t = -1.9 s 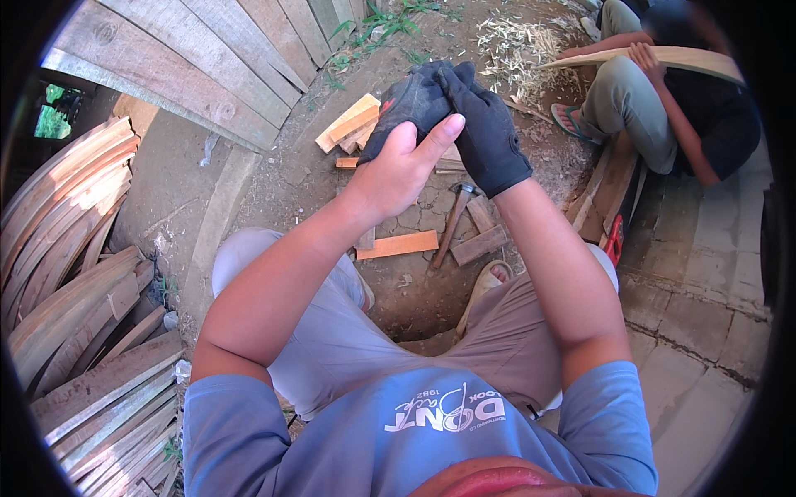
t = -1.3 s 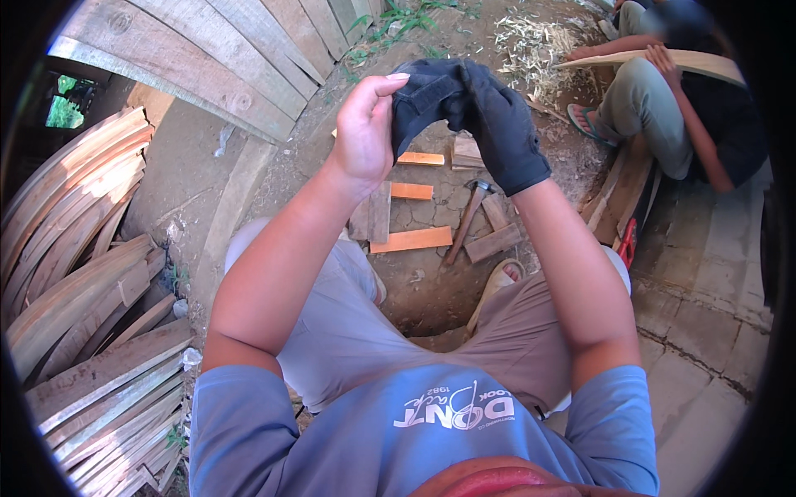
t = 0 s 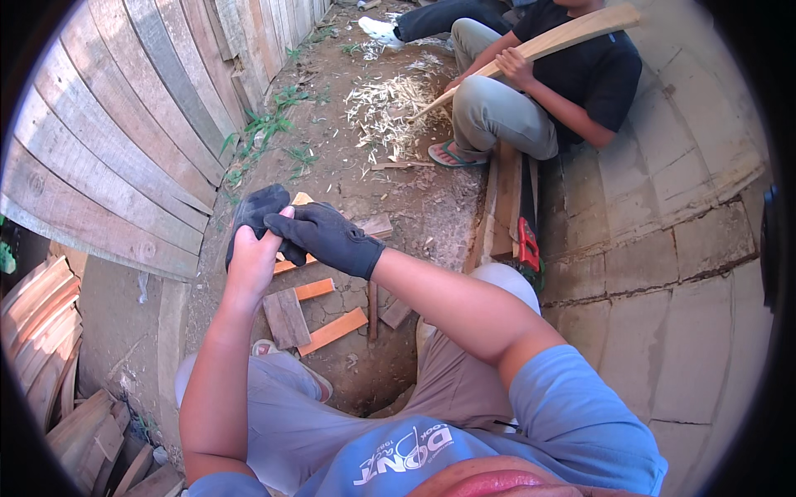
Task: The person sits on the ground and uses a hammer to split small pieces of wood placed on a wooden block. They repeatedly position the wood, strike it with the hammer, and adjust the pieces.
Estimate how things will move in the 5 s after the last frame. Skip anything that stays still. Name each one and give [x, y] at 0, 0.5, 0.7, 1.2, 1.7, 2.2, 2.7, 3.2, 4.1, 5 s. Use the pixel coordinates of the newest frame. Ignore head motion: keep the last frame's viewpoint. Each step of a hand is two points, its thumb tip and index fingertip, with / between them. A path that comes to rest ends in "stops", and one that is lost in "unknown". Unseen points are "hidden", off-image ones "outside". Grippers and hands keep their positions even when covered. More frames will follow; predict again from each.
left hand: [288, 211]/[287, 205] [292, 212]/[294, 209] [290, 212]/[292, 210] [291, 212]/[293, 210] [291, 211]/[294, 210] [291, 212]/[291, 204] [291, 214]/[290, 206] [293, 213]/[293, 209] [290, 212]/[292, 214] [298, 210]/[301, 213]
right hand: [273, 222]/[283, 245] [277, 212]/[280, 240] [276, 214]/[284, 241] [273, 223]/[276, 242] [273, 219]/[275, 241] [281, 206]/[288, 243] [278, 209]/[289, 245] [271, 224]/[277, 243] [281, 206]/[287, 244] [296, 197]/[273, 210]

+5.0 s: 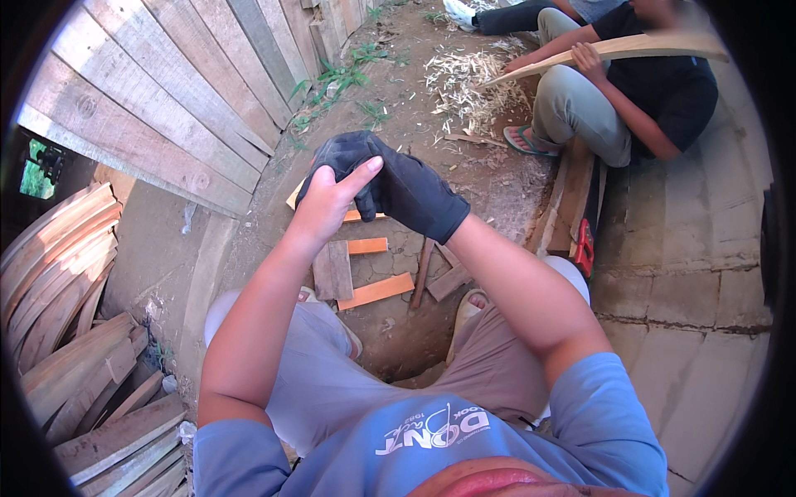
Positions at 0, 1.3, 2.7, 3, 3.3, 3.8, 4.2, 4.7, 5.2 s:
left hand: [378, 160]/[379, 164] [370, 163]/[373, 157] [330, 176]/[345, 156] [332, 164]/[337, 131] [349, 159]/[362, 133] [369, 145]/[378, 118] [366, 137]/[359, 106] [380, 122]/[359, 111] [318, 92]/[356, 76]
right hand: [377, 147]/[348, 157] [371, 150]/[365, 172] [343, 189]/[342, 182] [333, 208]/[330, 201] [326, 220]/[320, 215] [343, 209]/[332, 202] [361, 205]/[349, 167] [354, 228]/[363, 213] [297, 253]/[312, 236]

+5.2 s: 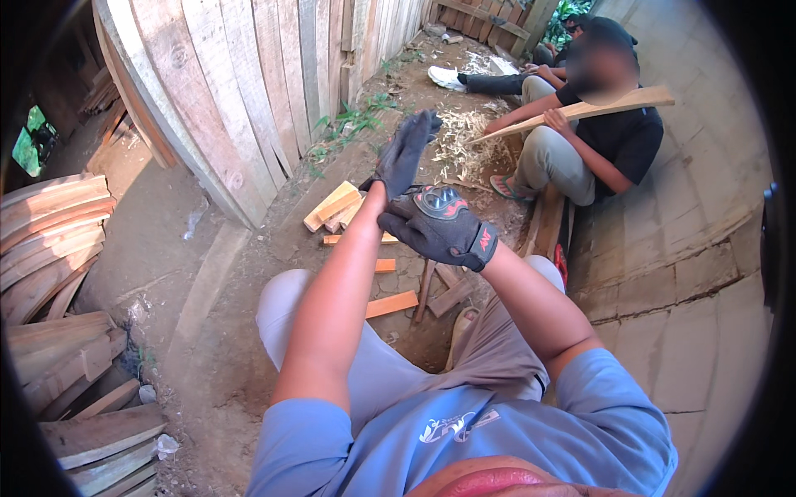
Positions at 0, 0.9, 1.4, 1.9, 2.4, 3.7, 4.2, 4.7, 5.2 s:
left hand: [417, 121]/[427, 117] [342, 107]/[366, 101] [362, 93]/[412, 86] [379, 93]/[424, 98] [452, 160]/[448, 153] [489, 253]/[496, 246] [471, 241]/[473, 237] [471, 245]/[469, 227] [485, 260]/[490, 246]
right hand: [389, 225]/[395, 218] [396, 191]/[398, 183] [383, 222]/[382, 216] [381, 233]/[384, 229] [418, 256]/[421, 249] [466, 270]/[441, 253] [449, 276]/[423, 264] [453, 272]/[446, 262] [447, 257]/[435, 243]

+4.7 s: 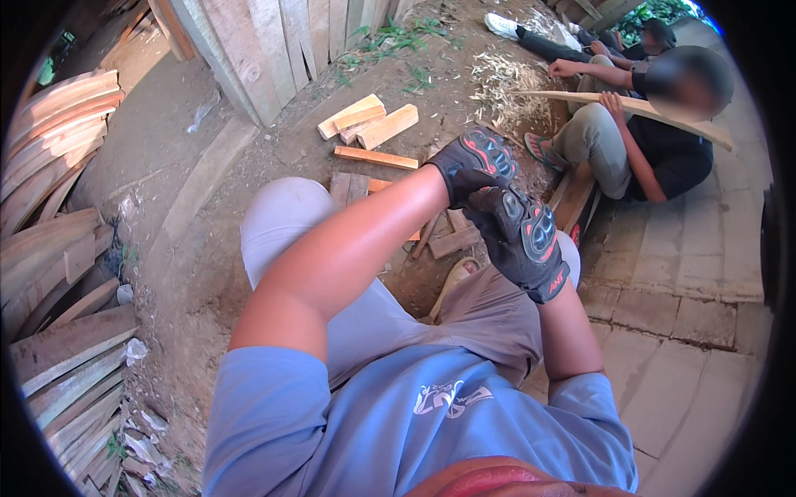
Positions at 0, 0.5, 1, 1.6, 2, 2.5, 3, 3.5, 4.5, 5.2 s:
short grey-brown wooden slat: [456, 220] [456, 220] [456, 220] [456, 220] [456, 220] [456, 220] [456, 220] [456, 220] [456, 220] [494, 198]
short grey-brown wooden block: [454, 241] [454, 241] [454, 241] [454, 241] [454, 241] [454, 237] [463, 228] [463, 228] [463, 228] [463, 218]
left hand: [498, 193]/[501, 173] [510, 214]/[520, 201] [475, 138]/[499, 136] [371, 121]/[345, 105] [362, 149]/[337, 131] [396, 151]/[377, 135] [413, 156]/[394, 140] [420, 155]/[402, 135] [418, 154]/[400, 137] [413, 153]/[394, 138]
right hand: [477, 218]/[473, 204] [475, 198]/[467, 179] [450, 189]/[445, 150] [424, 222]/[432, 225] [430, 231]/[437, 231] [487, 221]/[488, 225] [398, 231]/[399, 219] [423, 240]/[437, 220] [412, 229]/[429, 216] [499, 191]/[499, 196]

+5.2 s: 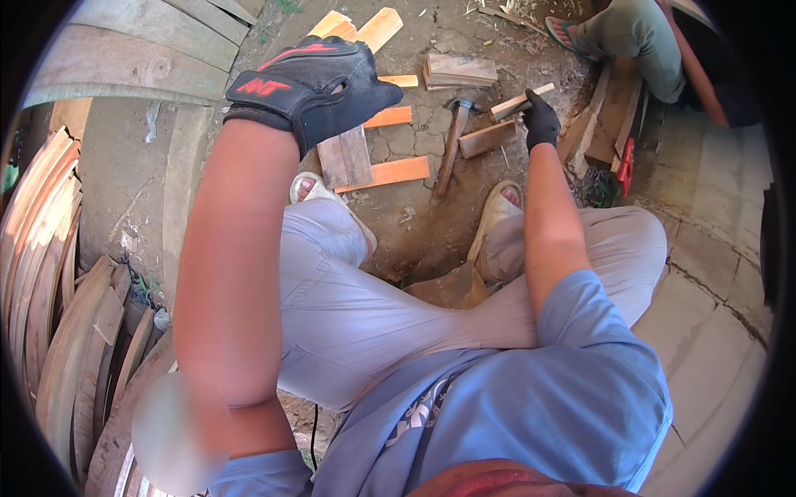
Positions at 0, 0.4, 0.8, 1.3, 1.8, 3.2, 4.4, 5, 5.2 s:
short grey-brown wooden slat: [521, 101] [403, 132] [378, 147] stops
left hand: [390, 96]/[357, 76] [386, 91]/[356, 83] [374, 100]/[339, 92] [377, 95]/[346, 88] [374, 89]/[344, 81] [379, 98]/[346, 88] [381, 99]/[356, 85] [364, 105]/[338, 94] [360, 89]/[340, 81]
right hand: [526, 92]/[526, 96] [406, 114]/[405, 112] [381, 138]/[383, 133] [381, 136]/[384, 134] [382, 135]/[386, 136] [379, 134]/[384, 135] [439, 125]/[441, 121] [442, 116]/[444, 120] [431, 100]/[424, 102]

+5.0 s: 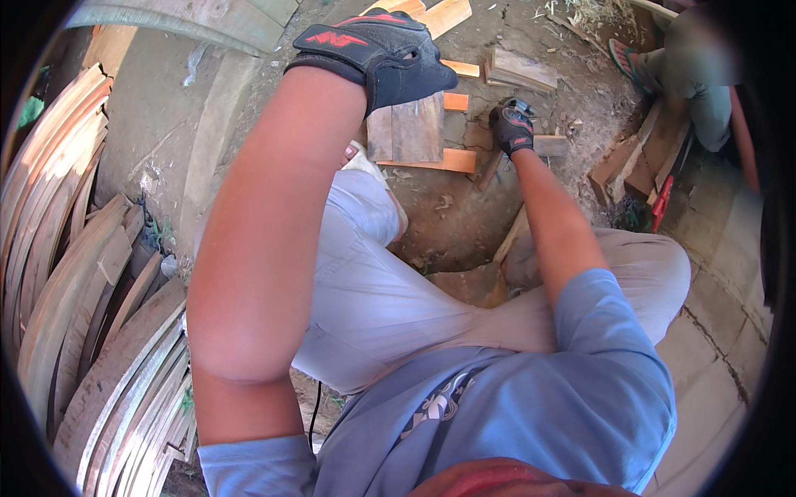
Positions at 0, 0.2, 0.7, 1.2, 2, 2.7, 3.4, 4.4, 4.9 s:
claw hammer with wooden handle: [500, 149] [500, 149] [500, 149] [502, 146] [521, 150] [462, 152] stops
left hand: [446, 81]/[417, 65] [441, 65]/[418, 53] [515, 18]/[488, 4] outside [381, 81]/[382, 75] [412, 88]/[418, 86] [418, 90]/[416, 88] stops
right hand: [497, 114]/[499, 118] [492, 96]/[485, 96] [512, 38]/[489, 24] [495, 139]/[505, 147] [511, 141]/[504, 157] [461, 145]/[450, 170] [457, 145]/[446, 169] stops

